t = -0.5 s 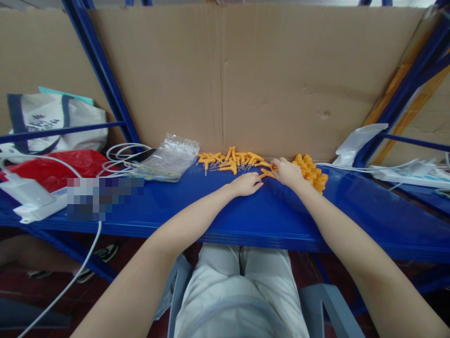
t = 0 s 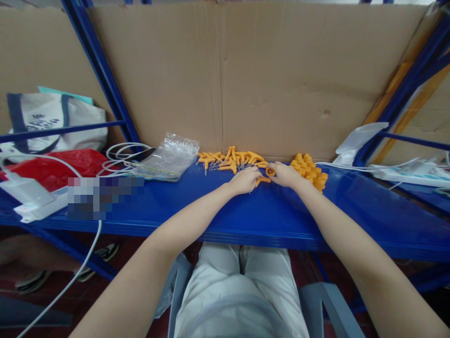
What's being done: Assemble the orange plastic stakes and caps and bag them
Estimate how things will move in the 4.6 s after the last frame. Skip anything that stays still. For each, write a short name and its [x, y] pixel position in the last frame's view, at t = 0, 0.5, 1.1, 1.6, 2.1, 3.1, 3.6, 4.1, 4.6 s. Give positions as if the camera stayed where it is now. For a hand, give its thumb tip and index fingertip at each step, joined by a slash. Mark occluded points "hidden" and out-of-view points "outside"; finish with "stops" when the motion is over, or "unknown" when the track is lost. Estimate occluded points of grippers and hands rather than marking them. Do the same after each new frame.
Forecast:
orange T-handle corkscrew stake: [262, 179] [260, 189] [266, 189] [255, 173] [252, 171] [251, 171] [253, 169] stops
orange flared plastic cap: hidden hidden hidden [288, 178] [277, 179] [281, 166] [270, 171] stops
left hand: [257, 180]/[263, 180] [256, 186]/[264, 187] [260, 190]/[260, 189] [251, 180]/[252, 172] [248, 178]/[248, 170] [246, 176]/[245, 169] [247, 175]/[250, 166] [247, 175]/[249, 157] [250, 171]/[255, 160]
right hand: [270, 175]/[265, 168] [270, 176]/[259, 173] [291, 161]/[287, 163] [281, 175]/[283, 174] [271, 181]/[278, 182] [279, 170]/[275, 167] [268, 175]/[261, 170] stops

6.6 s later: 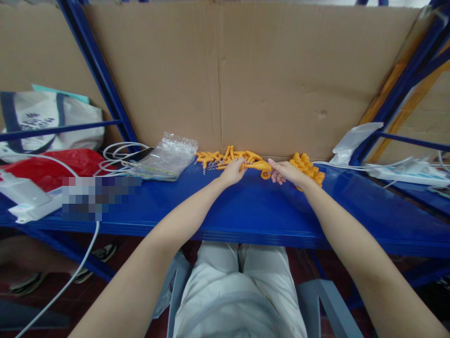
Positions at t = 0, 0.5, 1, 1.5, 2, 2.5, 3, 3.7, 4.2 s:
left hand: [245, 168]/[246, 166] [244, 168]/[246, 166] [240, 167]/[245, 165] [239, 164]/[245, 162] [242, 166]/[246, 164] [245, 167]/[249, 164] [246, 165]/[249, 162] [244, 167]/[249, 164] [243, 165]/[246, 156]
right hand: [266, 158]/[268, 174] [264, 170]/[264, 166] [261, 166]/[265, 174] [260, 170]/[266, 169] [261, 164]/[265, 167] [267, 159]/[268, 171] [263, 164]/[267, 173] [260, 159]/[265, 172] [259, 160]/[262, 161]

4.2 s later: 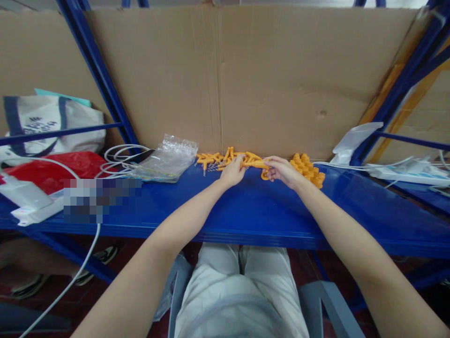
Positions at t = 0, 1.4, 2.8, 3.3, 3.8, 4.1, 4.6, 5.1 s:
orange flared plastic cap: [259, 164] hidden hidden hidden [268, 171] [270, 176] stops
orange T-handle corkscrew stake: hidden hidden [234, 165] [239, 170] [241, 179] [242, 183] [242, 184] [246, 177]
left hand: [244, 166]/[246, 157] [251, 175]/[250, 172] [242, 152]/[242, 149] [242, 153]/[240, 154] [253, 170]/[242, 177] [248, 175]/[238, 182] [242, 187]/[235, 184] [245, 180]/[243, 178]
right hand: [259, 161]/[262, 162] [260, 177]/[260, 169] [261, 177]/[257, 169] [262, 177]/[258, 169] [266, 171]/[265, 162] [282, 164]/[281, 161] [281, 167]/[280, 164] [277, 180]/[277, 171]

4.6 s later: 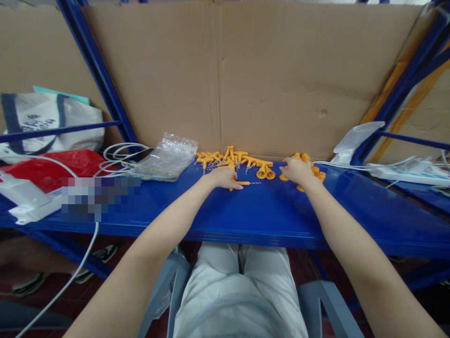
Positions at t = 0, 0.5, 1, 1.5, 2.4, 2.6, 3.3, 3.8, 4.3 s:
orange T-handle corkscrew stake: [241, 183] [245, 177] [245, 176] [245, 176] [245, 169] [246, 169] [244, 168] [245, 167] [248, 170]
orange flared plastic cap: [284, 175] [282, 175] [274, 171] [272, 170] [263, 168] [264, 169] [263, 166] [263, 165] [265, 170]
left hand: [241, 187]/[235, 184] [245, 179]/[243, 177] [245, 179]/[243, 175] [244, 178]/[242, 174] [241, 172]/[242, 165] [242, 172]/[243, 164] [243, 172]/[243, 165] [243, 171]/[243, 164] [245, 174]/[246, 167]
right hand: [281, 166]/[280, 163] [277, 179]/[277, 171] [273, 175]/[273, 170] [272, 174]/[268, 170] [265, 168]/[267, 163] [265, 160]/[267, 166] [263, 161]/[270, 170] [263, 157]/[266, 166] [267, 155]/[268, 172]

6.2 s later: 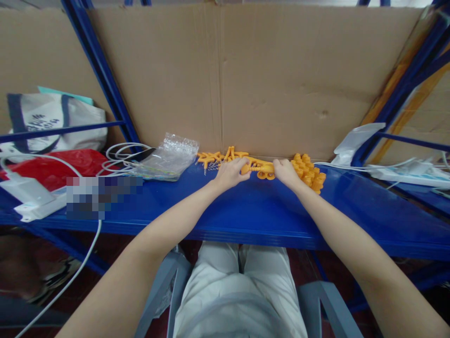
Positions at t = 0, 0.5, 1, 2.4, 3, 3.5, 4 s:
right hand: [272, 159]/[270, 171] [272, 157]/[270, 168] [272, 160]/[270, 171] [264, 169]/[256, 157] [261, 171]/[253, 161] [258, 173]/[251, 167] [261, 175]/[257, 165]

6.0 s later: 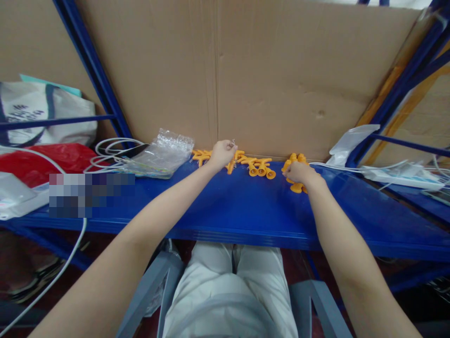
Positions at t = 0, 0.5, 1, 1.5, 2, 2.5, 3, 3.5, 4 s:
orange T-handle corkscrew stake: [231, 162] [236, 177] [239, 175] [243, 178] [243, 179] [244, 171] stops
orange flared plastic cap: hidden [275, 183] [274, 182] [272, 172] [275, 171] [264, 170] [262, 169] stops
left hand: [236, 147]/[235, 152] [246, 168]/[236, 173] [243, 179]/[234, 179] [245, 184]/[240, 183] [244, 183]/[240, 183] [242, 175]/[241, 170] stops

